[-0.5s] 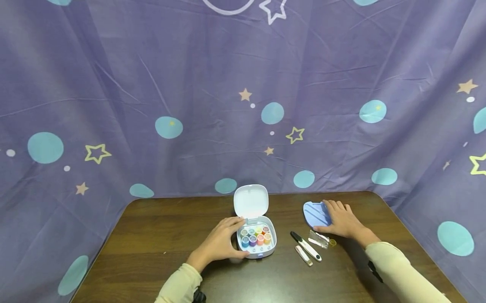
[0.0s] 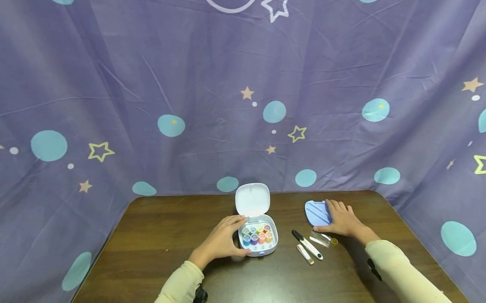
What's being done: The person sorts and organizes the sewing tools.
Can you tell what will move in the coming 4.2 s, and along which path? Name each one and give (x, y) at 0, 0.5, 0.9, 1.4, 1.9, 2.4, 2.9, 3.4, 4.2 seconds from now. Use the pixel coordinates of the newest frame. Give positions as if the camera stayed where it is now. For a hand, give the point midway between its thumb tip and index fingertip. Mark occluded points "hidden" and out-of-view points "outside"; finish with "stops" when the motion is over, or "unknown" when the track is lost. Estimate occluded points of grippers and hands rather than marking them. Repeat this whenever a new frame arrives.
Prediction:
light blue insert tray: (319, 213) (320, 213) (320, 214) (321, 214) (322, 213) (323, 210) (313, 207) (298, 209) (274, 223)
right hand: (315, 214) (317, 214) (319, 215) (320, 216) (321, 215) (321, 211) (311, 209) (297, 211) (273, 223)

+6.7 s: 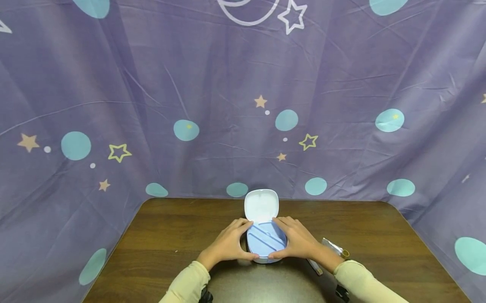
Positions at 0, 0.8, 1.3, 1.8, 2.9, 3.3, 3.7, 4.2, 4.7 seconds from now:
right hand: (265, 237) (266, 238) (266, 239) (265, 238) (291, 223) (298, 228) (305, 237) (309, 247) (310, 251)

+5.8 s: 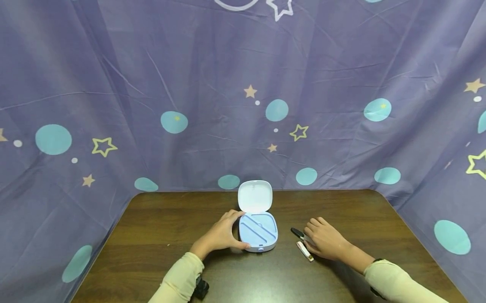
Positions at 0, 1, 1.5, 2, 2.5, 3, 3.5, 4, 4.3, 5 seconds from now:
white thread snips with black cap: (305, 238) (302, 233) (299, 225) (284, 221) (273, 222) (267, 225) (263, 226) (261, 229) stops
right hand: (301, 239) (299, 234) (296, 225) (282, 222) (271, 224) (265, 227) (260, 228) (258, 228) stops

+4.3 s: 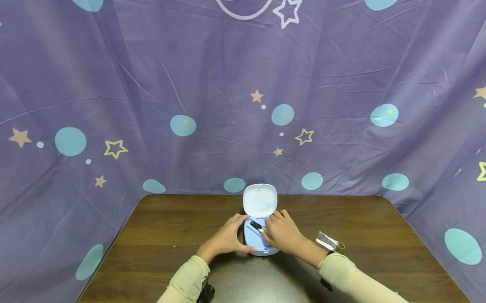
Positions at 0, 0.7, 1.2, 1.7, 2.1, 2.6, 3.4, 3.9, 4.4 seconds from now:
right hand: (261, 231) (259, 231) (257, 233) (257, 232) (257, 232) (259, 226) (288, 224) (296, 241) (306, 252)

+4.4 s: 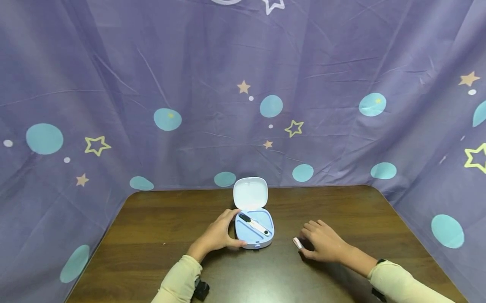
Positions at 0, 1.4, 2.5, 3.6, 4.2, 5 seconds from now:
small pinkish-white needle tube: (300, 247) (298, 240) (296, 240) (279, 222) (271, 215) (261, 214)
right hand: (296, 245) (295, 242) (292, 240) (276, 224) (268, 218) (258, 216)

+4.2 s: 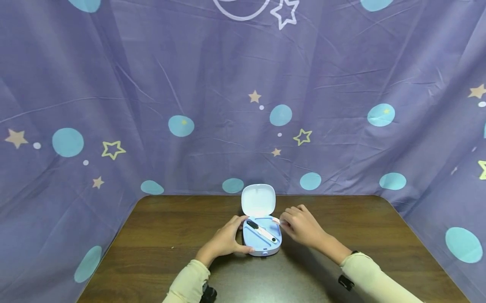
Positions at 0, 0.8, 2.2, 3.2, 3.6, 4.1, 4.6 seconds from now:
small pinkish-white needle tube: (279, 221) (270, 220) stops
right hand: (277, 225) (266, 222) (262, 223) (261, 224) (261, 224) (279, 209) (299, 215)

